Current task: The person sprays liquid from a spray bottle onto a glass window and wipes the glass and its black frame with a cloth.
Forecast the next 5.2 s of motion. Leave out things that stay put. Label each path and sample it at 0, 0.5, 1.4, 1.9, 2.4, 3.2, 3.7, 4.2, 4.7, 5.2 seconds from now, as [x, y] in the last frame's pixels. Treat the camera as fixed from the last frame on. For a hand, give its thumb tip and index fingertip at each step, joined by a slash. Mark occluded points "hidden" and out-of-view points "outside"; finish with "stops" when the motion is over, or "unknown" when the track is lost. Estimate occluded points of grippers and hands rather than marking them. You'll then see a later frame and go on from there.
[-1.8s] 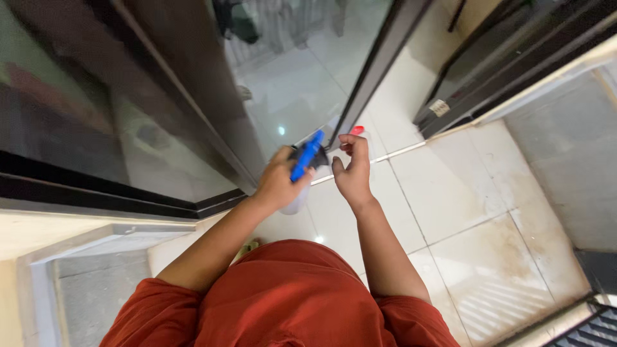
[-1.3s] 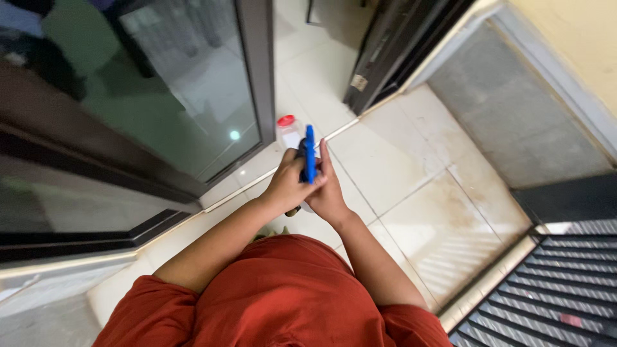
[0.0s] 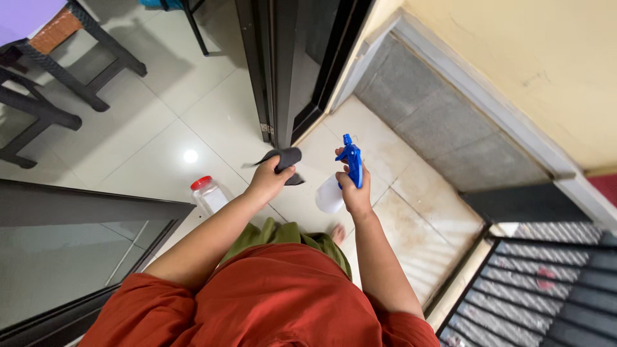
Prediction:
white spray bottle with blue trigger: [341, 179] [365, 110] [385, 68] [386, 41] [400, 1] outside outside outside stops
grey and yellow-green cloth: [284, 162] [323, 122] [345, 73] [327, 52] [340, 39] [367, 35] outside outside [323, 1] outside
left hand: [293, 168]/[291, 162] [314, 115]/[309, 115] [337, 62]/[331, 64] [324, 49]/[312, 48] [341, 39]/[328, 38] [377, 35]/[358, 34] outside outside [332, 9]/outside outside
right hand: [340, 175]/[341, 152] [363, 107]/[355, 96] [387, 71]/[380, 61] [387, 42]/[379, 28] [402, 7]/outside outside outside outside outside outside

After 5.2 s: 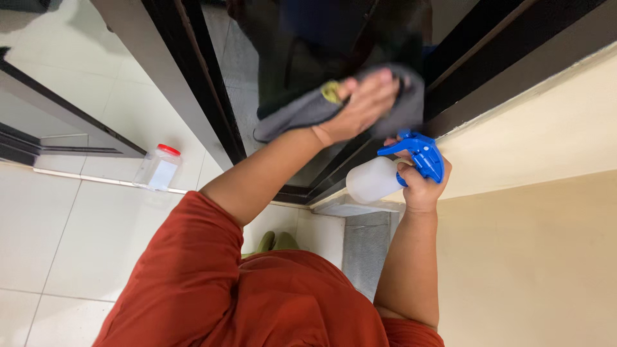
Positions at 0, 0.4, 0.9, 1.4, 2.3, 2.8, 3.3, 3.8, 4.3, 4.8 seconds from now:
white spray bottle with blue trigger: [396, 172] [397, 169] [394, 173] [392, 171] [390, 170] [388, 168] [387, 166] [335, 195] [330, 206] [331, 213]
grey and yellow-green cloth: [352, 101] [266, 93] [375, 83] [247, 50] [296, 150] [324, 164] [286, 156] [284, 167] [314, 177] [266, 166]
left hand: [374, 112]/[386, 94] [291, 115]/[275, 100] [384, 97]/[409, 81] [277, 70]/[252, 55] [290, 141]/[280, 134] [309, 145]/[320, 133] [265, 149]/[287, 135] [260, 153]/[267, 140] [299, 168]/[309, 158] [249, 162]/[260, 152]
right hand: [405, 171]/[404, 143] [404, 169]/[401, 144] [398, 173]/[394, 148] [395, 171]/[393, 148] [397, 168]/[393, 150] [396, 168]/[391, 150] [397, 168]/[392, 152] [338, 193]/[333, 183] [335, 207]/[334, 195] [333, 214]/[333, 203]

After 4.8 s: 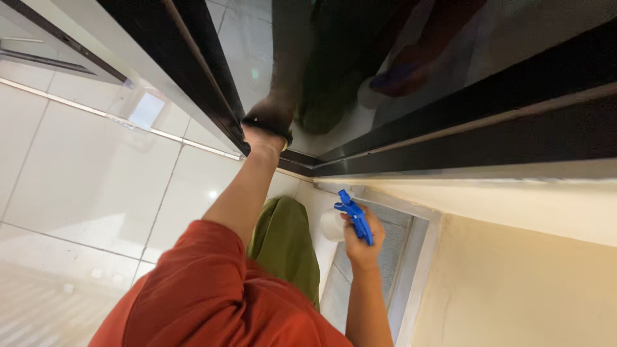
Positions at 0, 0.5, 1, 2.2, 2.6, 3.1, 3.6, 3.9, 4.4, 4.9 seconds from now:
white spray bottle with blue trigger: [346, 220] [372, 235] [403, 267] [456, 309] [445, 317] outside [430, 344] outside [414, 325] [395, 287]
grey and yellow-green cloth: [268, 128] [254, 119] outside [339, 91] outside outside hidden [358, 117] [389, 100] [215, 12]
left hand: [245, 118]/[263, 107] [258, 98]/[242, 102] [376, 21]/[359, 1] [377, 108]/[400, 107] unknown
right hand: [350, 221]/[352, 206] [380, 234]/[383, 212] [409, 264]/[413, 237] [471, 312]/[505, 272] [453, 319]/[475, 280] outside/[501, 313] [439, 345]/[457, 304] outside/[488, 337] [418, 327]/[430, 293] [396, 290]/[411, 259]

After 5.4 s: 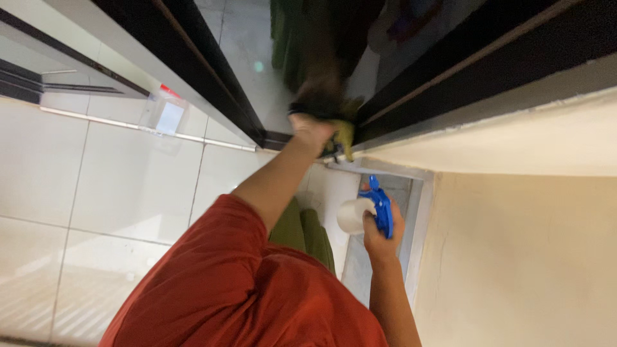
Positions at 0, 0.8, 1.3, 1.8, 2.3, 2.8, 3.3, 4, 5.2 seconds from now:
white spray bottle with blue trigger: [366, 212] [361, 200] [378, 199] [368, 210] [361, 217] [354, 220] [335, 213] [341, 229] [348, 225]
grey and yellow-green cloth: [328, 120] [334, 131] [344, 112] [278, 53] [248, 84] [258, 90] [223, 4] [257, 94] outside
left hand: [291, 92]/[317, 75] [318, 113]/[328, 99] [320, 75]/[332, 63] [361, 84]/[359, 62] [335, 67]/[329, 51] [287, 110]/[282, 72] [275, 26]/outside [292, 123]/[309, 87] [244, 76]/outside
right hand: [368, 212]/[373, 189] [362, 203]/[362, 182] [380, 201]/[386, 174] [371, 213]/[371, 182] [365, 213]/[363, 184] [356, 216]/[354, 186] [340, 209]/[334, 182] [345, 227]/[341, 198] [352, 222]/[350, 197]

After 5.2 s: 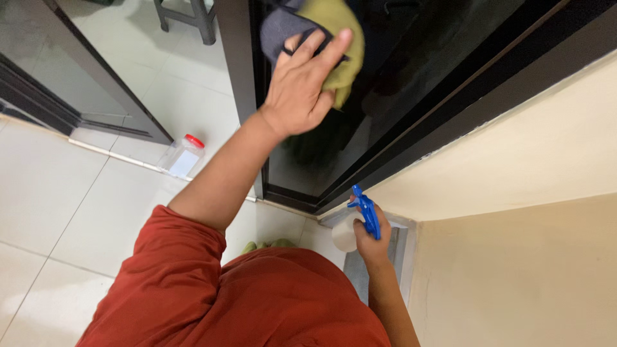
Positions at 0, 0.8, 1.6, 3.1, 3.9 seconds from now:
white spray bottle with blue trigger: [356, 224] [359, 209] [394, 208] [422, 148] [418, 143]
grey and yellow-green cloth: [316, 43] outside outside outside outside
left hand: [325, 88]/[325, 28] outside outside [463, 15]/outside outside
right hand: [359, 222]/[359, 200] [363, 206]/[363, 183] [393, 203]/[396, 177] [431, 150]/[458, 120] [432, 142]/[447, 103]

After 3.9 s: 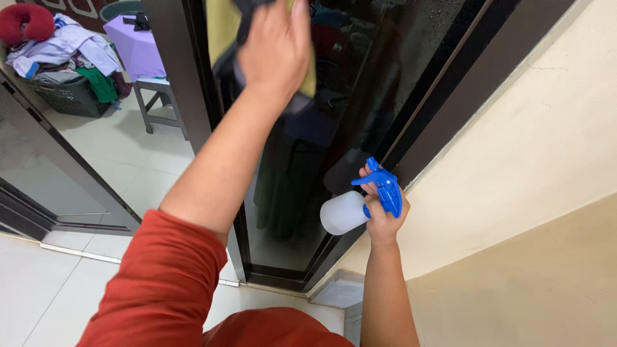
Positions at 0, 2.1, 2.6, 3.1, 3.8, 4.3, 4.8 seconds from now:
grey and yellow-green cloth: [255, 43] [365, 87] [240, 68] [249, 57] [277, 154] [387, 88] [302, 163]
left hand: [303, 11]/[297, 0] [379, 113]/[398, 80] [279, 81]/[265, 52] [287, 63]/[281, 58] [299, 164]/[304, 146] [402, 118]/[412, 87] [317, 176]/[331, 162]
right hand: [373, 201]/[376, 169] [371, 203]/[372, 174] [369, 202]/[372, 172] [370, 202]/[371, 173] [371, 205]/[371, 177] [373, 210]/[375, 183] [373, 207]/[370, 180]

